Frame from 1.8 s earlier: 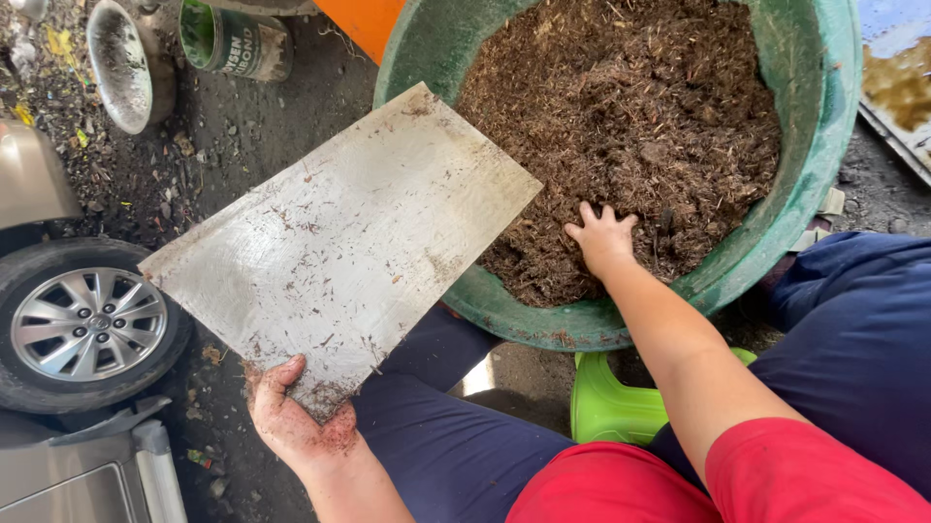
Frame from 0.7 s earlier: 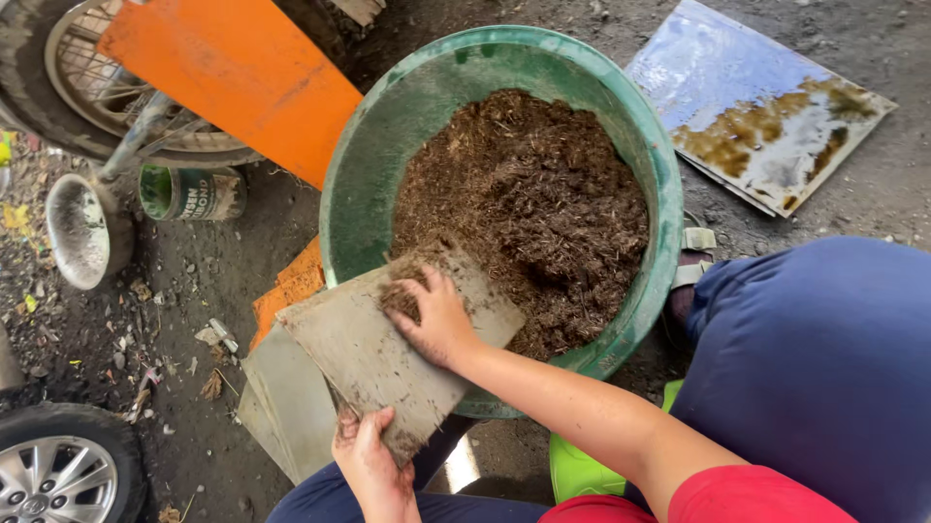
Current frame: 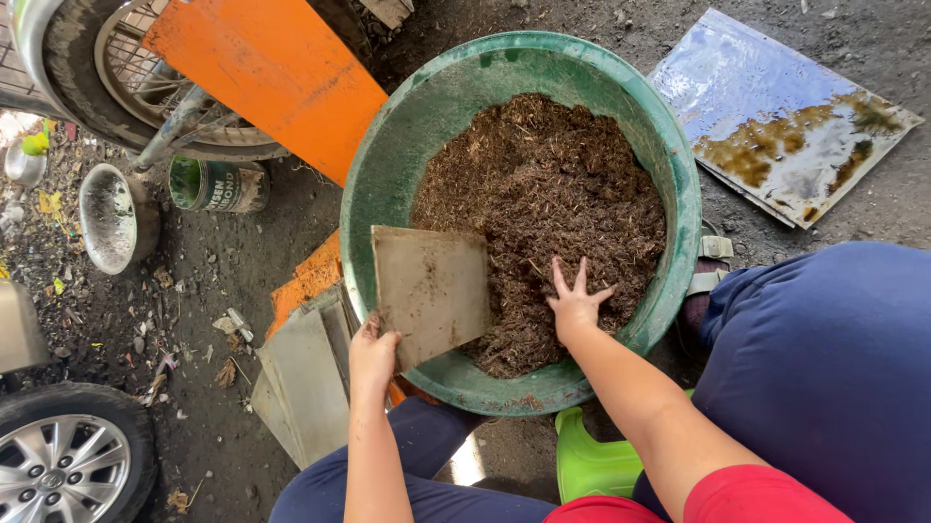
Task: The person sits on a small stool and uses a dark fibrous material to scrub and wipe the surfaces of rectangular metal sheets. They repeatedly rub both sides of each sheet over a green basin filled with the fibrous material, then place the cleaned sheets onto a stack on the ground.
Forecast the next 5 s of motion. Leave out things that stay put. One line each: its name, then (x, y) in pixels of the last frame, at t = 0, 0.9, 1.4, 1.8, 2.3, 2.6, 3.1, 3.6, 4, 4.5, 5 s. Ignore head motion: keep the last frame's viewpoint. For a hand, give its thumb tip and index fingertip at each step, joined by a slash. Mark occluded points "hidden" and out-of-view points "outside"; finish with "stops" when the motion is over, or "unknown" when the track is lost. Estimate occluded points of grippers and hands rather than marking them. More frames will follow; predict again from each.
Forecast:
rectangular metal sheet: (429, 293) (460, 284) (441, 285) (473, 279) (468, 286) (446, 267) (512, 239) (497, 260) (504, 261) (480, 252) (487, 266)
handful of dark brown fibrous material: hidden (477, 221) (528, 249) (441, 247) (571, 234) (558, 184) (493, 196) (483, 205) (481, 207) (548, 137) (572, 246)
left hand: (394, 329)/(381, 307) (384, 289)/(375, 271) (369, 287)/(352, 273) (401, 275)/(391, 265) (391, 289)/(381, 289) (353, 311)/(355, 303) (471, 284)/(444, 291) (446, 235)/(451, 213) (455, 228)/(453, 210) (409, 253)/(410, 235) (456, 256)/(467, 240)
right hand: (582, 319)/(547, 293) (484, 261)/(460, 210) (525, 280)/(509, 229) (443, 273)/(418, 225) (543, 233)/(563, 200) (531, 214)/(535, 180) (533, 194)/(483, 179) (526, 197)/(480, 184) (508, 193)/(472, 187) (520, 152)/(523, 132) (549, 239)/(554, 220)

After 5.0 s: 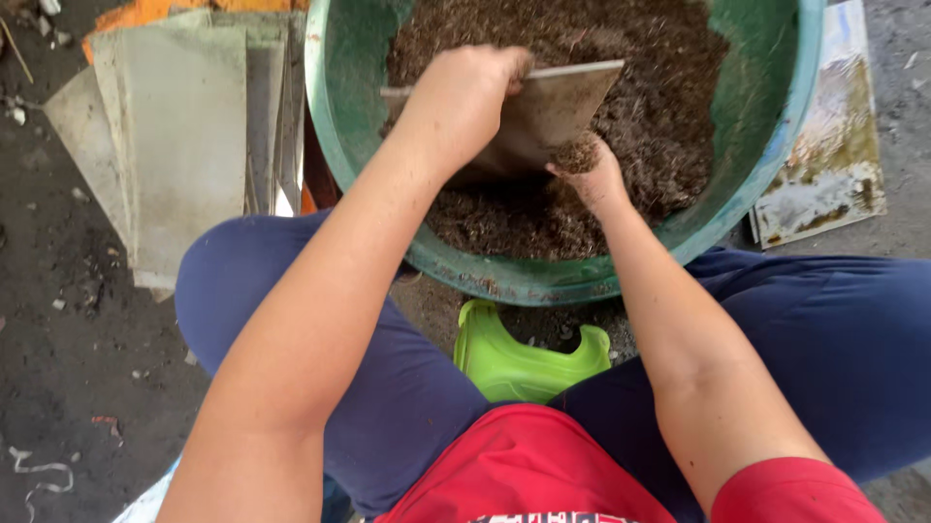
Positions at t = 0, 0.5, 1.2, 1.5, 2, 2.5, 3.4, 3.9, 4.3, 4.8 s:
rectangular metal sheet: (521, 119) (497, 116) (499, 135) (463, 131) (448, 181) (480, 148) (478, 138) (481, 135) (483, 130) (479, 124)
handful of dark brown fibrous material: (576, 153) (554, 157) (650, 149) hidden hidden hidden hidden hidden hidden hidden
left hand: (493, 83)/(519, 72) (492, 74)/(494, 49) (417, 90)/(439, 92) (413, 129)/(429, 80) (402, 159)/(397, 112) (453, 139)/(426, 87) (446, 125)/(428, 79) (454, 124)/(427, 77) (459, 118)/(420, 70) (454, 91)/(417, 58)
right hand: (562, 131)/(574, 115) (540, 137)/(541, 125) (595, 185)/(629, 132) (577, 227)/(606, 146) (574, 216)/(602, 139) (605, 181)/(623, 129) (638, 153)/(696, 129) (625, 171)/(662, 185) (606, 184)/(659, 174) (588, 187)/(628, 206)

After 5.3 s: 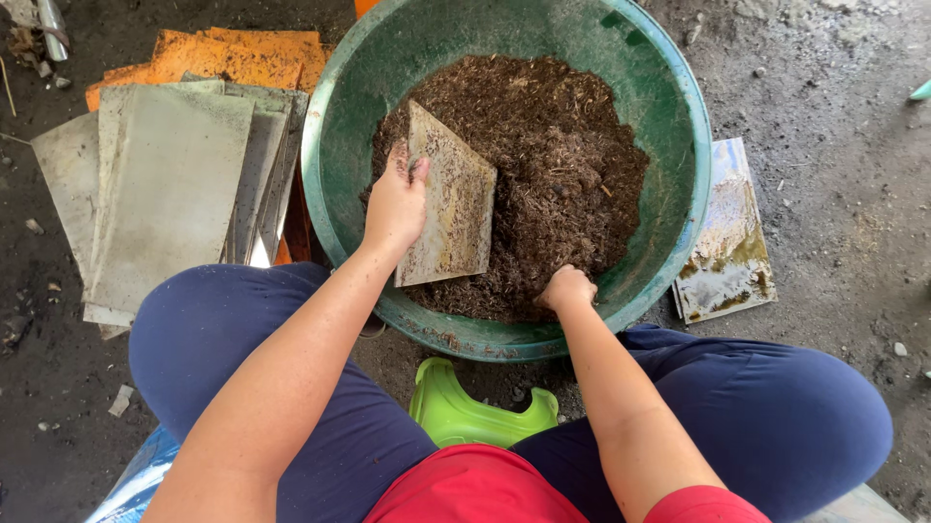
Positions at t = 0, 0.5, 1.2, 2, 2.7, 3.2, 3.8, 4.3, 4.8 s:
rectangular metal sheet: (448, 196) (464, 215) (436, 222) (451, 220) (457, 228) (457, 197) (466, 219) (451, 207) (427, 221)
handful of dark brown fibrous material: (557, 295) (485, 220) (454, 230) (483, 241) (489, 150) (466, 229) (496, 133) (502, 203) (486, 192)
left hand: (426, 160)/(410, 153) (434, 175)/(413, 154) (383, 182)/(390, 185) (410, 179)/(408, 179) (442, 172)/(441, 160) (421, 148)/(416, 131) (443, 156)/(443, 152) (417, 165)/(412, 154) (384, 180)/(374, 166)
right hand: (529, 300)/(573, 274) (480, 205)/(493, 194) (439, 242)/(451, 218) (483, 225)/(493, 211) (470, 155)/(504, 120) (456, 241)/(470, 210) (496, 109)/(507, 85) (490, 180)/(509, 183) (482, 174)/(483, 154)

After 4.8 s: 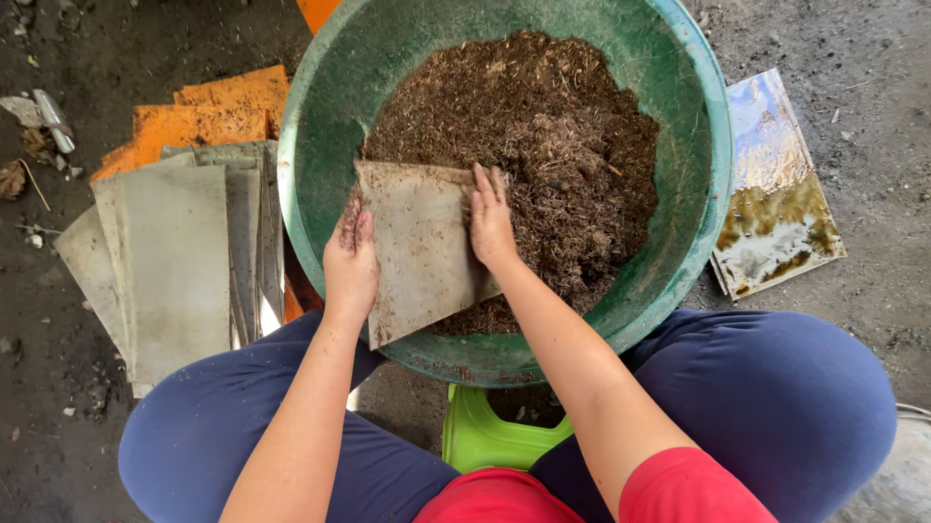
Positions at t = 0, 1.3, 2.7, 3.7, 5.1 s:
rectangular metal sheet: (423, 244) (425, 255) (465, 238) (448, 250) (457, 247)
handful of dark brown fibrous material: (483, 196) (482, 194) hidden (508, 186) (561, 222)
left hand: (369, 215)/(360, 199) (378, 229)/(371, 215) (438, 205)/(427, 188) (384, 241)/(371, 228) (384, 241)/(373, 230)
right hand: (473, 180)/(474, 155) (467, 162)/(479, 149) (550, 303)/(533, 269) (487, 188)/(491, 168) (547, 226)/(558, 195)

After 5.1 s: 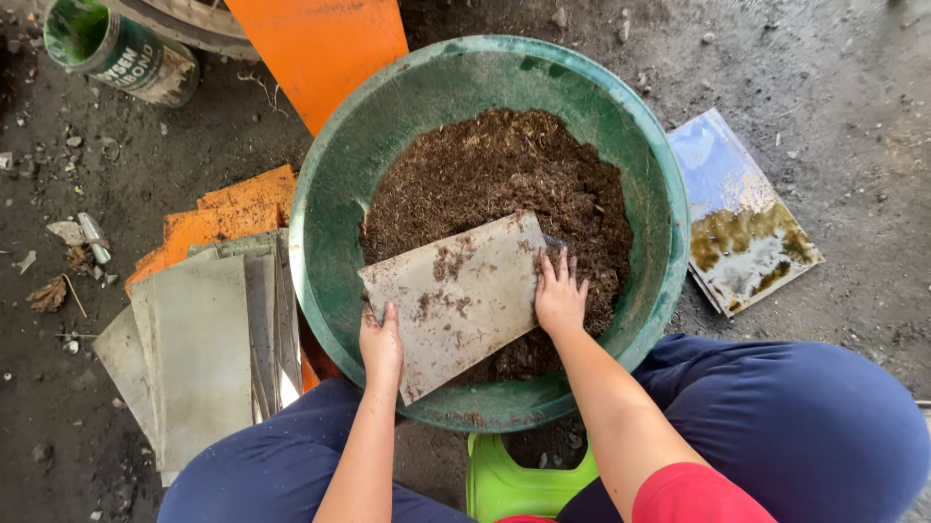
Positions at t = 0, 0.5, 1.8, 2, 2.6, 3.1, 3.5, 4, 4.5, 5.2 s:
rectangular metal sheet: (458, 302) (467, 306) (480, 304) (477, 302) (478, 286) (464, 302) (481, 297) (483, 275) (488, 286) (474, 282)
handful of dark brown fibrous material: (553, 266) (570, 250) (572, 228) (575, 244) (479, 294) (553, 261) (564, 259) (468, 304) (472, 212) (492, 299)
left hand: (389, 305)/(379, 296) (382, 307)/(382, 307) (407, 304)/(398, 296) (400, 297)/(398, 292) (382, 279)/(402, 269) (378, 298)/(386, 293) (406, 294)/(429, 289) (411, 270)/(419, 252) (439, 275)/(439, 260) (396, 283)/(412, 268)
right hand: (540, 271)/(546, 242) (564, 259)/(560, 225) (557, 230)/(555, 206) (569, 251)/(569, 223) (460, 302)/(472, 268) (537, 250)/(541, 237) (555, 251)/(573, 245) (476, 319)/(470, 294) (467, 205)/(457, 184) (483, 304)/(481, 283)

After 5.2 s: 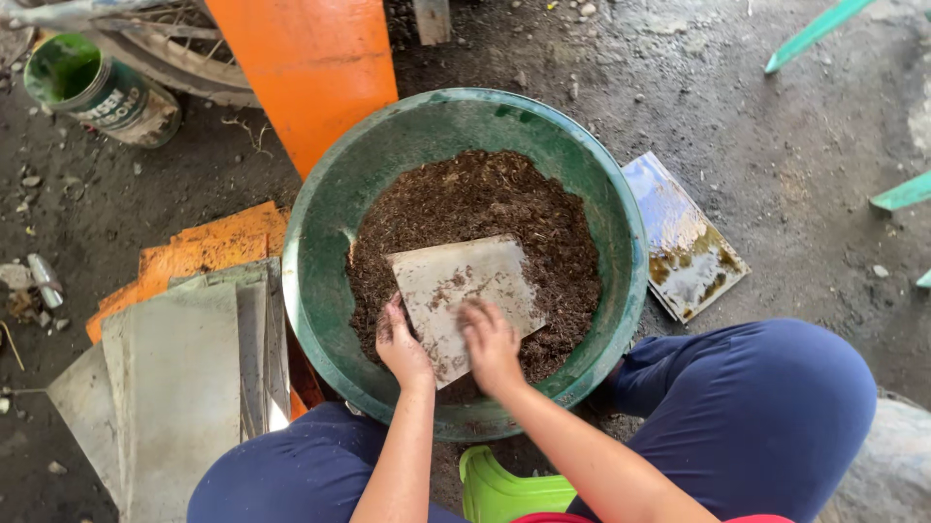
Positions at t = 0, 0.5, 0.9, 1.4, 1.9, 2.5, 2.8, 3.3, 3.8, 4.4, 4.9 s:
rectangular metal sheet: (461, 302) (447, 307) (451, 314) (445, 332) (398, 284) (393, 295) (404, 295) (423, 289) (534, 204) (515, 195) (459, 226)
handful of dark brown fibrous material: (477, 320) (453, 289) (517, 289) (514, 229) (541, 252) (528, 237) hidden hidden hidden hidden hidden
left hand: (387, 305)/(401, 292) (373, 309)/(382, 296) (413, 318)/(411, 321) (405, 342)/(406, 336) (329, 310)/(330, 300) (337, 333)/(336, 314) (336, 318)/(338, 304) (358, 304)/(368, 297) (380, 285)/(362, 286) (404, 286)/(381, 277) (402, 289)/(399, 274)
right hand: (470, 323)/(464, 306) (447, 292)/(437, 278) (514, 281)/(518, 267) (512, 215)/(513, 198) (542, 237)/(536, 230) (522, 227)/(524, 210) (542, 232)/(543, 222) (513, 269)/(536, 265) (605, 192)/(608, 166) (579, 201)/(593, 188) (555, 257)/(543, 256)

